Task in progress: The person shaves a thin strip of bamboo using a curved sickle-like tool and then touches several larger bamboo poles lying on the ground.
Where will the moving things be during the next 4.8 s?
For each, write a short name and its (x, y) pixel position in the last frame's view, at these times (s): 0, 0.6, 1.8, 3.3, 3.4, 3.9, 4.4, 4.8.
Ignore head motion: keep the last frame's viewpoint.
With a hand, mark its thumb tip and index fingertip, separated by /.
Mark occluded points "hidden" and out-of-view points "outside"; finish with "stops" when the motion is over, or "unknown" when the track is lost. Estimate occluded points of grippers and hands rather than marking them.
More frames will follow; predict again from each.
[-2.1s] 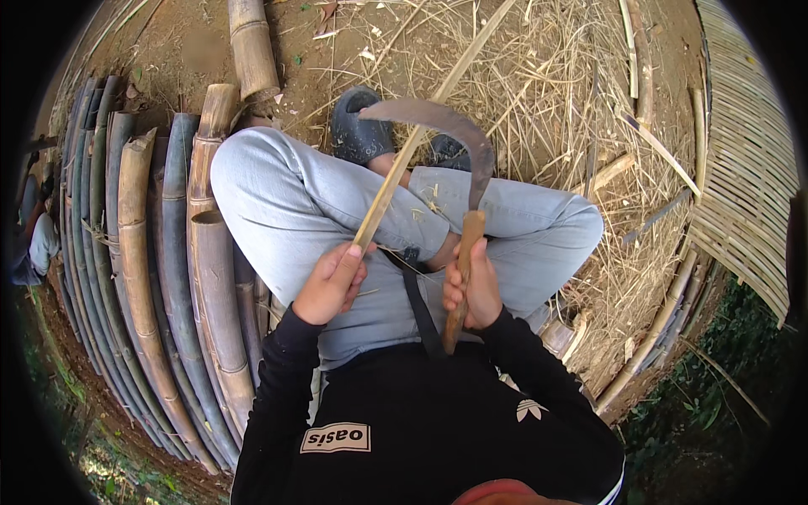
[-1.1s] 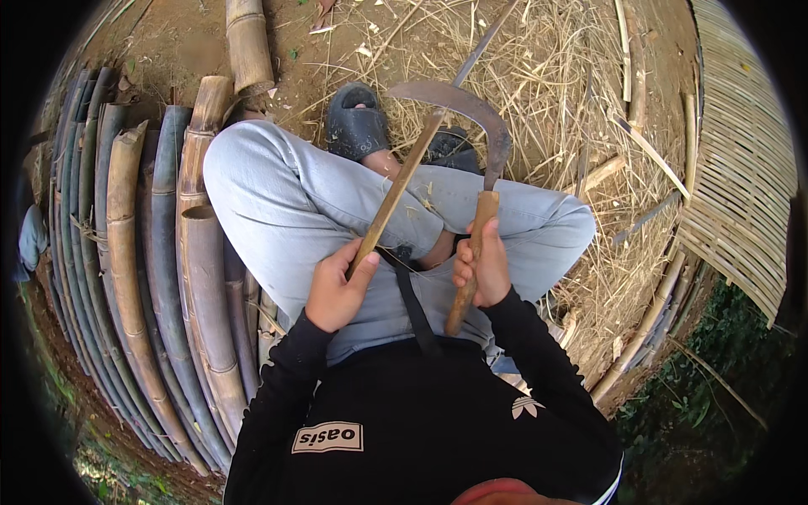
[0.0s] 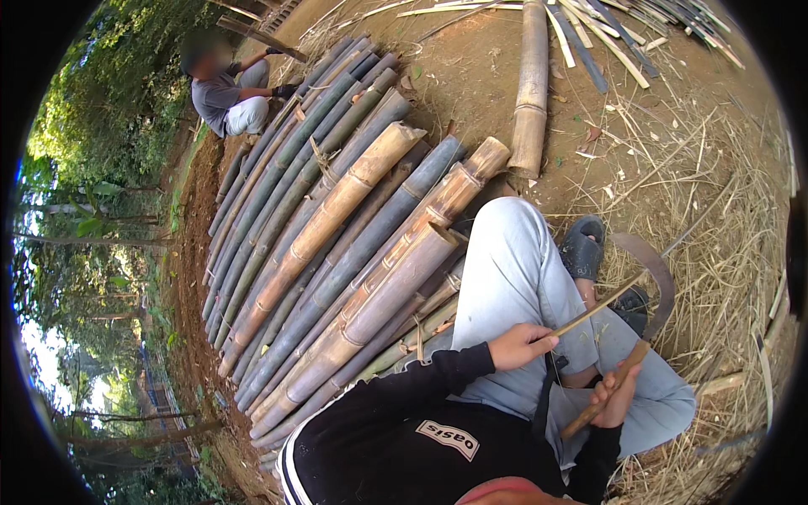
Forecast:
curved sickle with wooden handle: (644, 342) (650, 341) (658, 351) (615, 346) (641, 335) (649, 344) (637, 362) (639, 366)
thin bamboo strip: (625, 288) (637, 268) (626, 276) (623, 284) (630, 279) (634, 280) (623, 286) (619, 289)
left hand: (557, 339)/(555, 346) (546, 325)/(547, 340) (539, 318)/(544, 351) (550, 325)/(553, 351) (550, 327)/(552, 351) (554, 332)/(552, 352) (550, 326)/(552, 351) (547, 326)/(550, 354)
right hand: (643, 362)/(622, 361) (636, 371)/(612, 369) (652, 374)/(629, 375) (627, 358)/(602, 363) (632, 360)/(607, 362) (641, 369)/(617, 374) (633, 386)/(606, 390) (638, 389)/(611, 389)

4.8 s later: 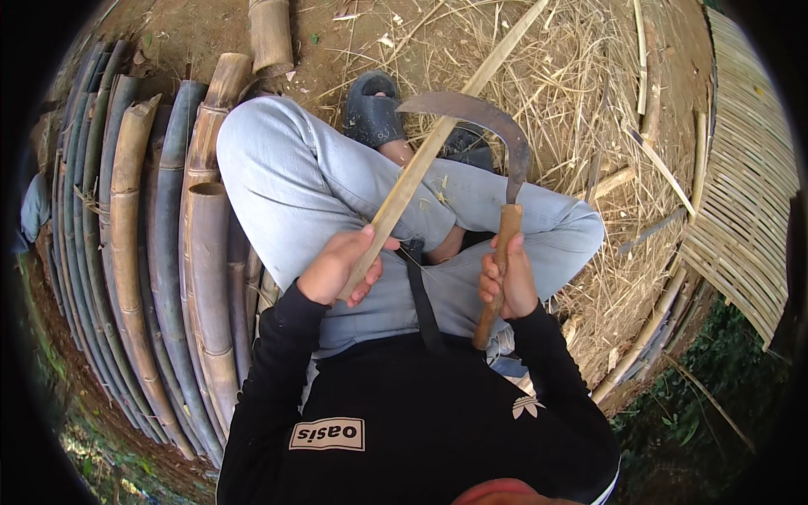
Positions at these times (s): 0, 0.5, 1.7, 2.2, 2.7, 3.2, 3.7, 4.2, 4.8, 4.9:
curved sickle with wooden handle: (513, 206) (521, 200) (500, 217) (509, 215) (511, 229) (513, 237) (497, 250) (493, 263) (498, 251) (481, 264)
thin bamboo strip: (439, 134) (443, 135) (442, 144) (442, 144) (436, 152) (433, 152) (436, 152) (434, 154) (425, 163) (421, 163)
left hand: (369, 221)/(396, 247) (375, 223)/(397, 248) (386, 229)/(400, 247) (384, 226)/(400, 246) (384, 226)/(400, 245) (383, 225)/(401, 245) (391, 231)/(401, 245) (413, 259)/(400, 241) (404, 255)/(404, 240) (398, 255)/(403, 241)
right hand: (525, 230)/(493, 243) (535, 221)/(504, 233) (521, 235)/(490, 250) (526, 243)/(494, 255) (524, 256)/(494, 270) (524, 269)/(492, 283) (516, 277)/(484, 292) (511, 287)/(479, 303) (517, 283)/(483, 298) (506, 284)/(475, 302)

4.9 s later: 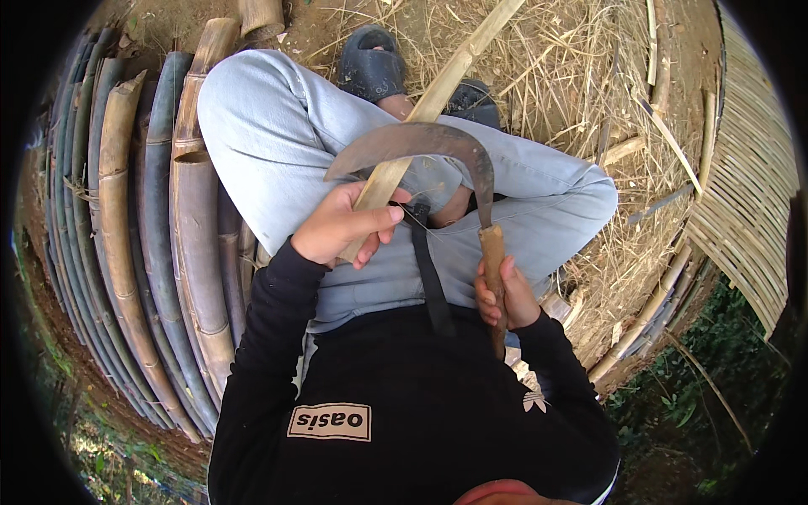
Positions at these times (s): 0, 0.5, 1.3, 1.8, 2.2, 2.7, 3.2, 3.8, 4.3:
curved sickle with wooden handle: (490, 227) (547, 174) (519, 160) (562, 164) (558, 135) (538, 134) (521, 146) (531, 137) (511, 135)
thin bamboo strip: (424, 114) (426, 106) (421, 110) (424, 120) (426, 118) (434, 110) (438, 105) stops
left hand: (400, 214)/(405, 201) (366, 204)/(395, 224) (354, 218)/(382, 244) (357, 234)/(382, 259) (358, 233)/(382, 255) (369, 233)/(386, 251) (369, 237)/(387, 251) (378, 234)/(393, 250) (382, 228)/(395, 245)
right hand: (518, 249)/(483, 268) (560, 213)/(523, 223) (539, 183)/(505, 203) (578, 189)/(546, 199) (566, 170)/(530, 180) (551, 164)/(517, 179) (537, 173)/(504, 189) (543, 171)/(507, 183) (526, 170)/(492, 186)

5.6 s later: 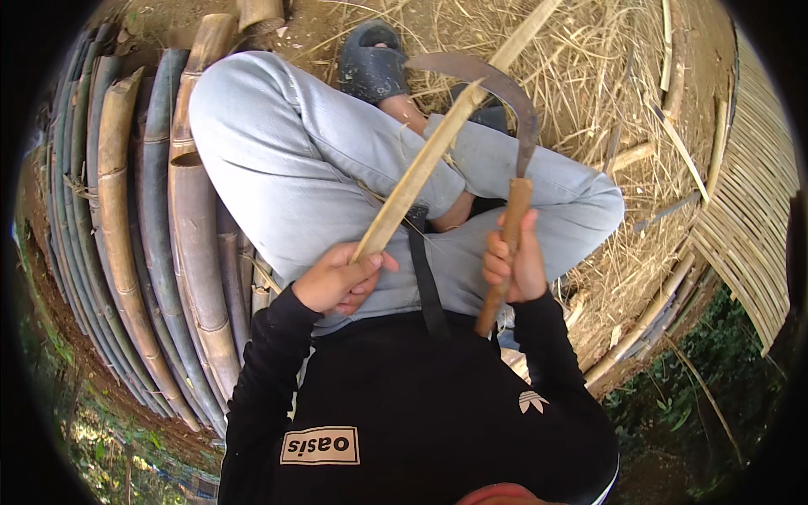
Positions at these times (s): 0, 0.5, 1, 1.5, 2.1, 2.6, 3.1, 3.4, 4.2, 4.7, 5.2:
curved sickle with wooden handle: (521, 179) (537, 162) (514, 151) (511, 166) (537, 121) (548, 148) (543, 173) (536, 173) (550, 141) (510, 164) (515, 156)
right hand: (533, 202)/(498, 218) (557, 201)/(519, 209) (529, 175)/(496, 194) (525, 195)/(492, 214) (555, 154)/(515, 166) (569, 177)/(532, 191) (557, 196)/(523, 216) (554, 199)/(521, 218) (570, 169)/(531, 181) (527, 183)/(495, 203) (540, 186)/(504, 204)

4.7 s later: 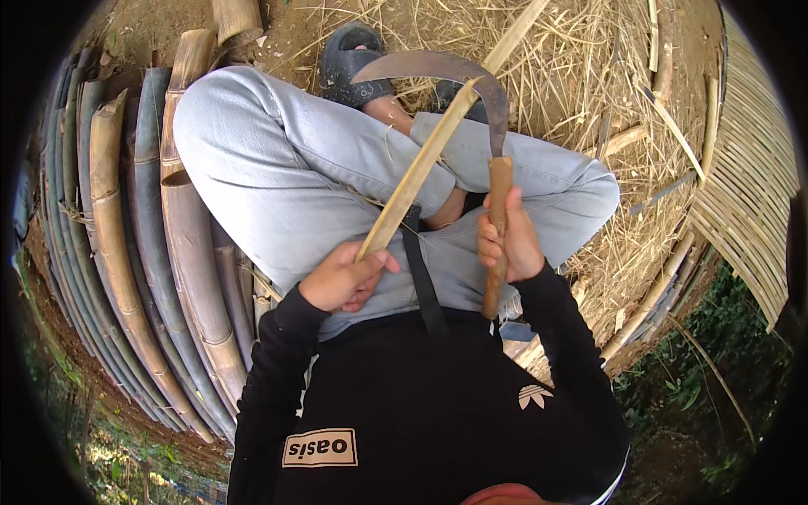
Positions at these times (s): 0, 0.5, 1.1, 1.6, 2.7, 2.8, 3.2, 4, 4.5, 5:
curved sickle with wooden handle: (500, 158) (504, 150) (494, 150) (494, 141) (508, 152) (538, 128) (515, 152) (533, 148) (516, 157) (506, 159)
right hand: (519, 176)/(487, 199) (531, 178)/(497, 199) (514, 173)/(478, 195) (519, 175)/(481, 192) (531, 186)/(494, 203) (555, 158)/(514, 167) (540, 184)/(500, 202) (549, 184)/(515, 193) (532, 194)/(497, 206) (524, 186)/(485, 203)

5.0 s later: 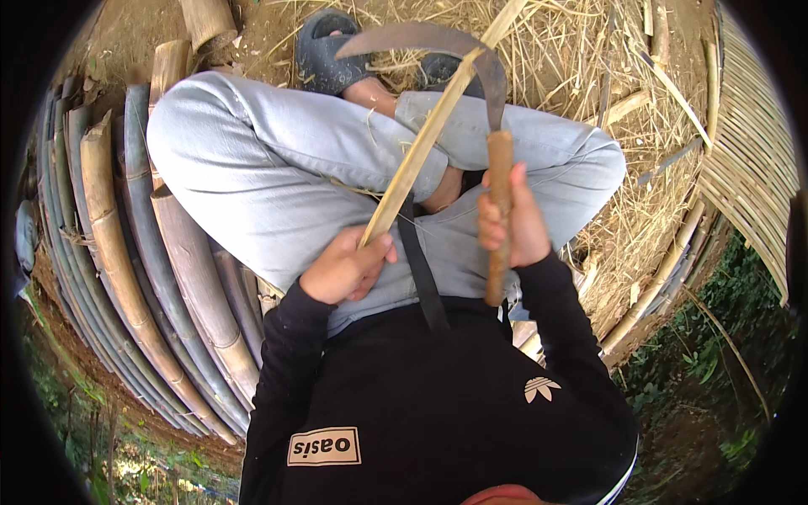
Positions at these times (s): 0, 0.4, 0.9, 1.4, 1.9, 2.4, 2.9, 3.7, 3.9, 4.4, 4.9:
curved sickle with wooden handle: (499, 131) (539, 100) (522, 133) (511, 121) (576, 105) (500, 129) (510, 135) (508, 131) (512, 128) (605, 143) (526, 185)
thin bamboo strip: (448, 100) (444, 97) (449, 101) (447, 100) (447, 101) (445, 99) (457, 98) (454, 89) (462, 71) outside hidden
left hand: (387, 234)/(387, 256) (389, 231)/(389, 255) (388, 237)/(387, 259) (389, 232)/(386, 253) (390, 234)/(385, 256) (390, 232)/(384, 256) (394, 240)/(385, 259) (394, 231)/(389, 253) (397, 235)/(391, 253) (428, 160)/(401, 109) unknown
right hand: (521, 159)/(481, 181) (556, 132)/(530, 141) (538, 160)/(506, 181) (534, 153)/(499, 171) (573, 139)/(530, 147) (522, 165)/(487, 181) (531, 145)/(497, 170) (526, 162)/(492, 180) (530, 160)/(494, 178) (604, 214)/(561, 171) (524, 249)/(517, 206)

